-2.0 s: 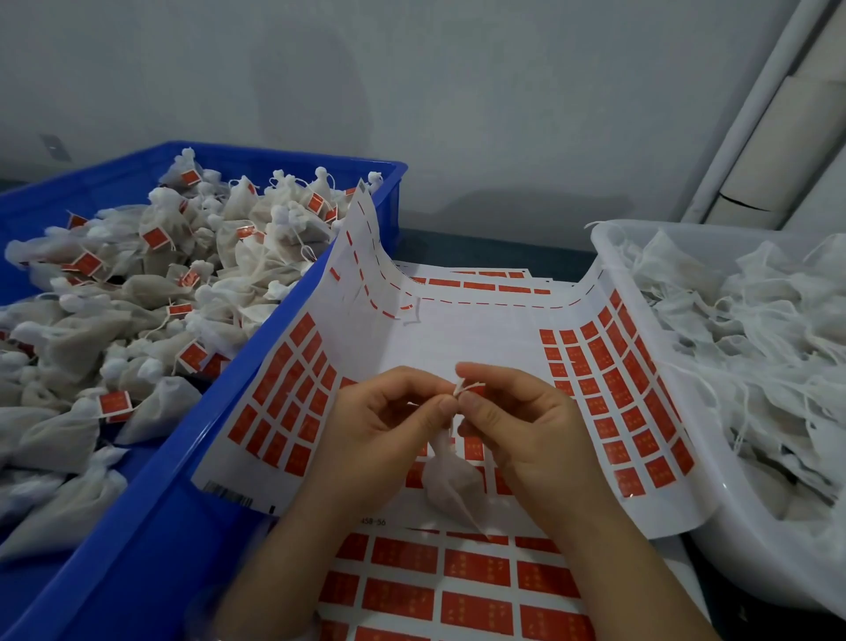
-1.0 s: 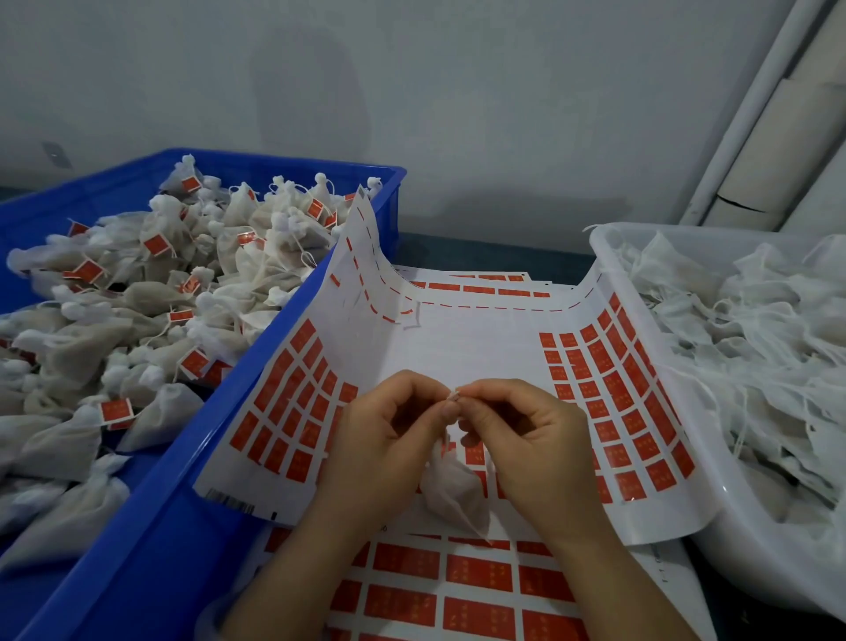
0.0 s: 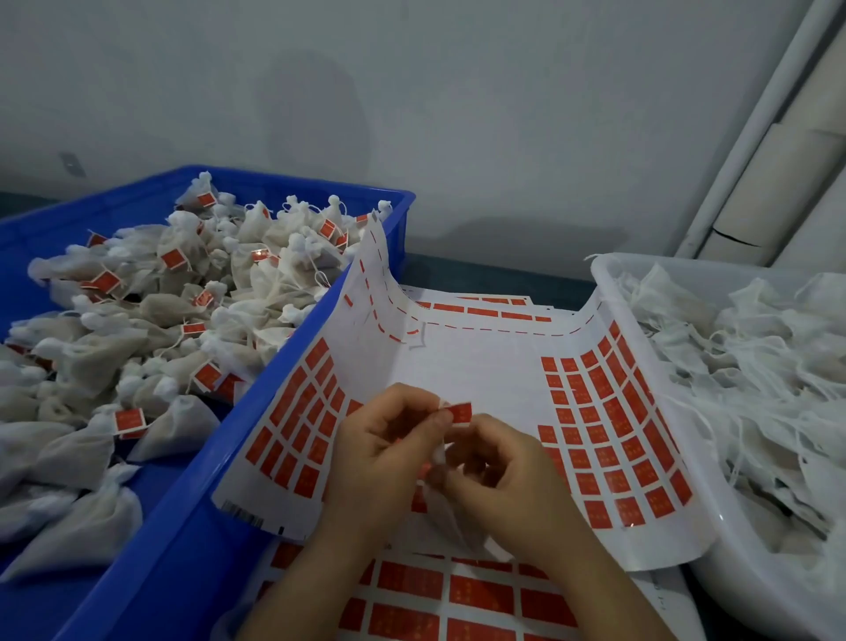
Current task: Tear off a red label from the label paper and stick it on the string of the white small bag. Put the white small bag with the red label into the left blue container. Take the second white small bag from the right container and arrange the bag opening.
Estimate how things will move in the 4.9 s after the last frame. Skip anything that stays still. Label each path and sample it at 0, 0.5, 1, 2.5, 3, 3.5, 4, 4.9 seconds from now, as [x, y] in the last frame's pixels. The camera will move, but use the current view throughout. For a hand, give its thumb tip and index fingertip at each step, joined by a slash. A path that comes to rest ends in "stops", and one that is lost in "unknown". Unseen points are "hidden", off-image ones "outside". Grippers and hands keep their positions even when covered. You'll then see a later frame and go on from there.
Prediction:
small white drawstring bag: [456, 513] [375, 302] hidden hidden hidden hidden hidden hidden
small white drawstring bag: hidden hidden hidden [723, 380] [739, 317] [456, 468] [466, 473] [469, 481]
small red label: [457, 414] [416, 281] hidden hidden hidden hidden hidden hidden
left hand: [446, 411]/[454, 416] [384, 377]/[407, 382] [420, 400]/[432, 400] [480, 461]/[485, 455] [478, 457]/[483, 454] [474, 438]/[462, 418] [488, 431]/[491, 408] [494, 425]/[504, 426]
right hand: [418, 461]/[429, 439] [390, 293]/[412, 259] [346, 296]/[359, 245] [754, 328]/[755, 326] [753, 272]/[756, 256] [474, 415]/[489, 387] [492, 421]/[494, 415] [502, 418]/[498, 415]

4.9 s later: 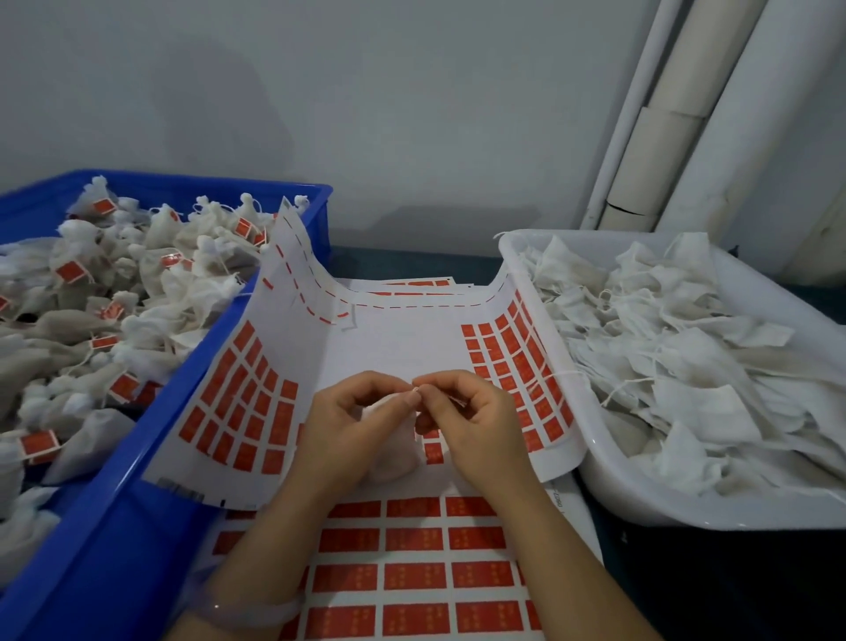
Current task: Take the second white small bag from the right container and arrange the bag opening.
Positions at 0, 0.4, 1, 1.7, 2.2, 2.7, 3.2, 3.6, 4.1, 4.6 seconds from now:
small white drawstring bag: [394, 443] [392, 445] [392, 443] [395, 442] [399, 442] [402, 446] [397, 449] [395, 444] [389, 422] [400, 431]
left hand: [413, 391]/[421, 390] [409, 394]/[417, 404] [403, 395]/[410, 403] [414, 393]/[414, 410] [416, 402]/[419, 422] [418, 409]/[427, 416] [402, 410]/[424, 419] [405, 401]/[413, 409] [422, 389]/[418, 392] [406, 412]/[418, 404]
right hand: [418, 384]/[412, 381] [424, 379]/[415, 390] [430, 376]/[418, 389] [458, 365]/[432, 380] [467, 358]/[459, 373] [471, 358]/[455, 365] [458, 363]/[447, 355] [474, 351]/[450, 338] [397, 380]/[400, 396] [425, 371]/[421, 378]

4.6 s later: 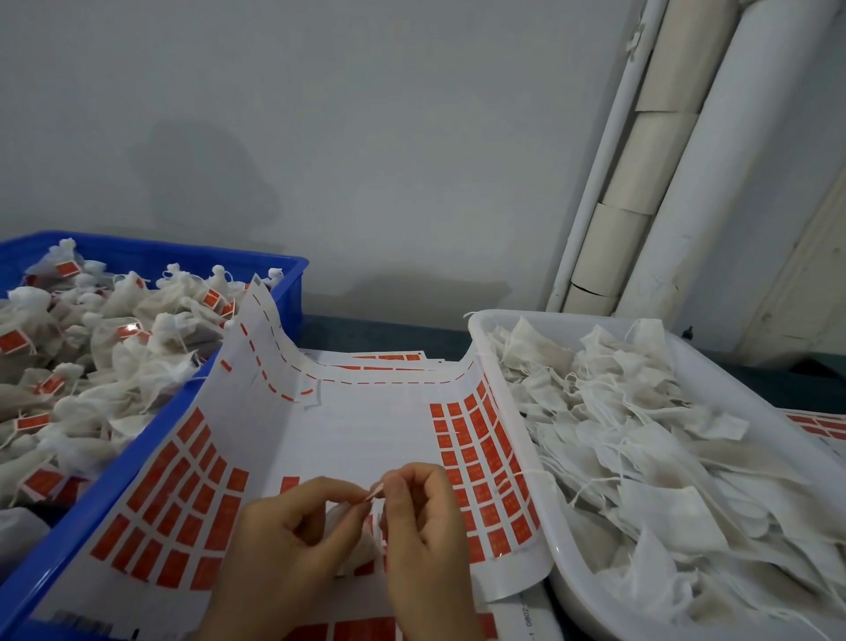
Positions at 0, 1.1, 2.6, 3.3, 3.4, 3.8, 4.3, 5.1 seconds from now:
small white drawstring bag: [354, 539] [344, 540] [370, 543] [376, 538] [372, 542] [354, 537] [337, 560] [365, 578]
left hand: [363, 512]/[376, 507] [381, 513]/[382, 520] [351, 529]/[353, 531] [369, 499]/[384, 497] [366, 507]/[380, 543] [355, 490]/[387, 480] [369, 497]/[363, 518] [374, 523]/[394, 524]
right hand: [386, 468]/[380, 476] [392, 470]/[374, 499] [360, 494]/[343, 498] [373, 492]/[359, 482] [366, 494]/[355, 489] [353, 493]/[341, 494] [344, 517]/[324, 518] [367, 490]/[339, 492]

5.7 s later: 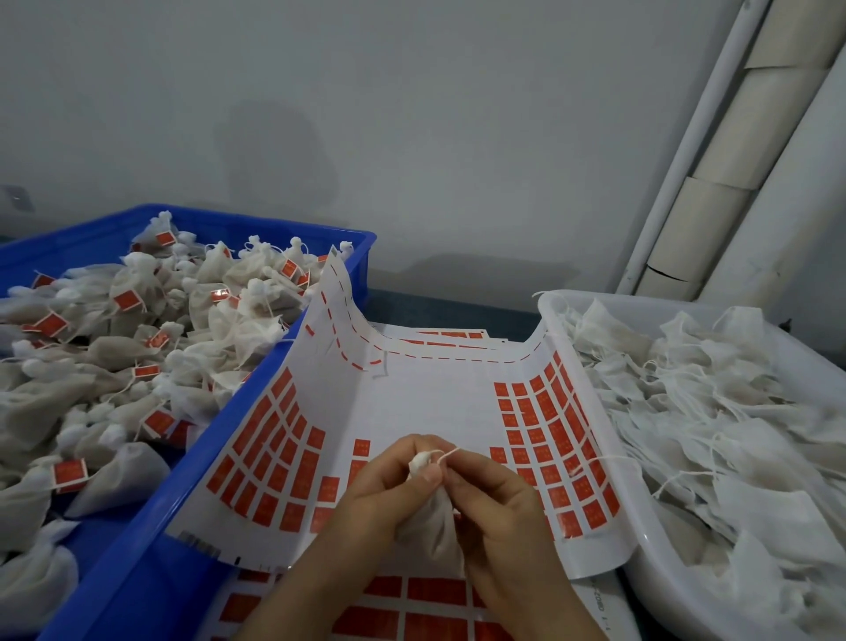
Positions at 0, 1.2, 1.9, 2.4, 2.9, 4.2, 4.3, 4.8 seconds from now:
left hand: [439, 466]/[463, 454] [419, 461]/[431, 456] [428, 463]/[397, 425] [432, 466]/[449, 457] [425, 454]/[439, 474] [429, 468]/[442, 486] [430, 464]/[444, 485] [453, 486]/[449, 484]
right hand: [446, 473]/[428, 445] [420, 473]/[447, 462] [432, 475]/[420, 476] [440, 467]/[454, 431] [423, 468]/[433, 463] [450, 460]/[446, 448] [455, 470]/[444, 453] [446, 463]/[433, 468]

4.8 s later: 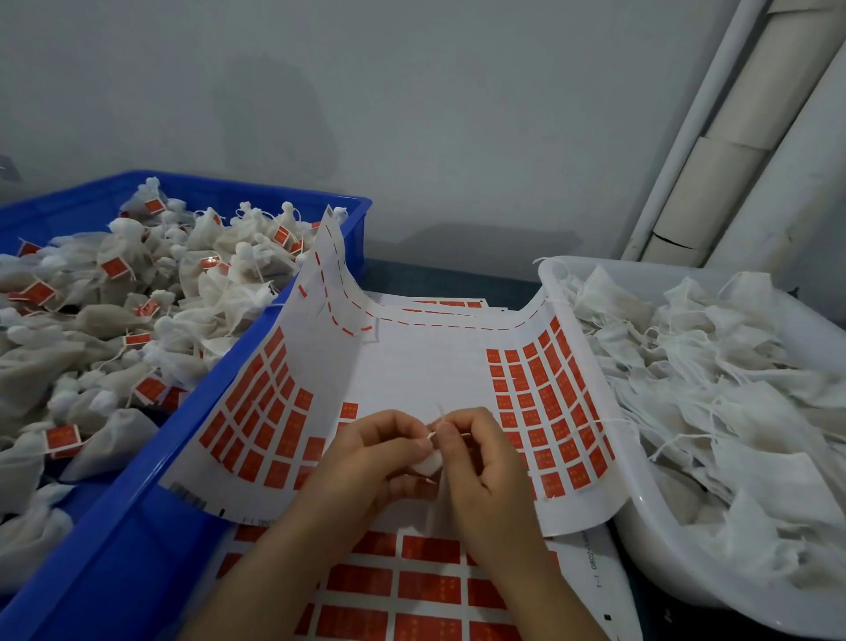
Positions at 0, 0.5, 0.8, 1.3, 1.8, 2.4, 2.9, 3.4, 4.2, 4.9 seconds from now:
small white drawstring bag: [436, 489] [452, 503] [457, 503] [457, 500] [450, 502] [452, 503] [449, 493] [456, 505] [447, 525] [448, 523]
left hand: [446, 450]/[443, 448] [439, 482]/[433, 441] [462, 492]/[450, 434] [456, 471]/[443, 441] [434, 447]/[432, 451] [435, 447]/[446, 430] [427, 434]/[437, 426] [441, 451]/[451, 453] [439, 488]/[450, 475] [431, 486]/[450, 488]
right hand: [439, 427]/[426, 432] [439, 427]/[434, 445] [447, 423]/[437, 439] [453, 417]/[446, 433] [450, 418]/[446, 434] [456, 424]/[446, 429] [464, 421]/[455, 425] [475, 414]/[467, 420] [445, 429]/[434, 440] [447, 420]/[439, 438]

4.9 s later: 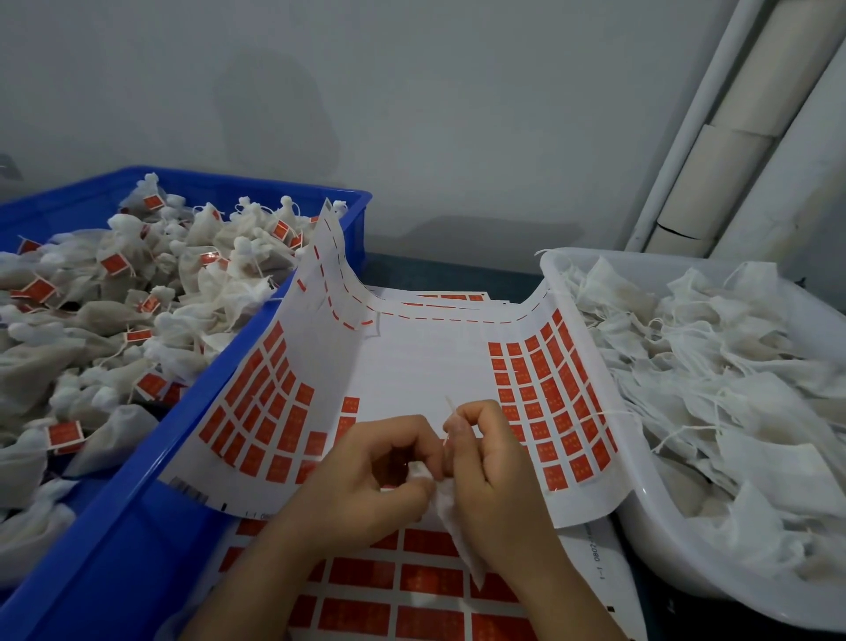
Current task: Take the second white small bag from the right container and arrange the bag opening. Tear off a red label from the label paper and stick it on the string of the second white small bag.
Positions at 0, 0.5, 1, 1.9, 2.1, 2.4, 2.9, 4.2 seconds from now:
small white drawstring bag: [449, 515] [452, 508] [409, 499] [359, 444] [348, 447] [349, 447] [341, 447] [347, 452]
left hand: [432, 479]/[451, 481] [457, 482]/[461, 457] [438, 437]/[441, 443] [355, 387]/[359, 392] [342, 392]/[336, 386] [341, 394]/[330, 390] [328, 392]/[328, 395] [332, 398]/[338, 401]
right hand: [448, 413]/[440, 431] [471, 404]/[456, 424] [474, 401]/[456, 414] [482, 395]/[481, 387] [422, 422]/[413, 398] [406, 434]/[407, 422] [395, 402]/[402, 374] [350, 404]/[343, 391]

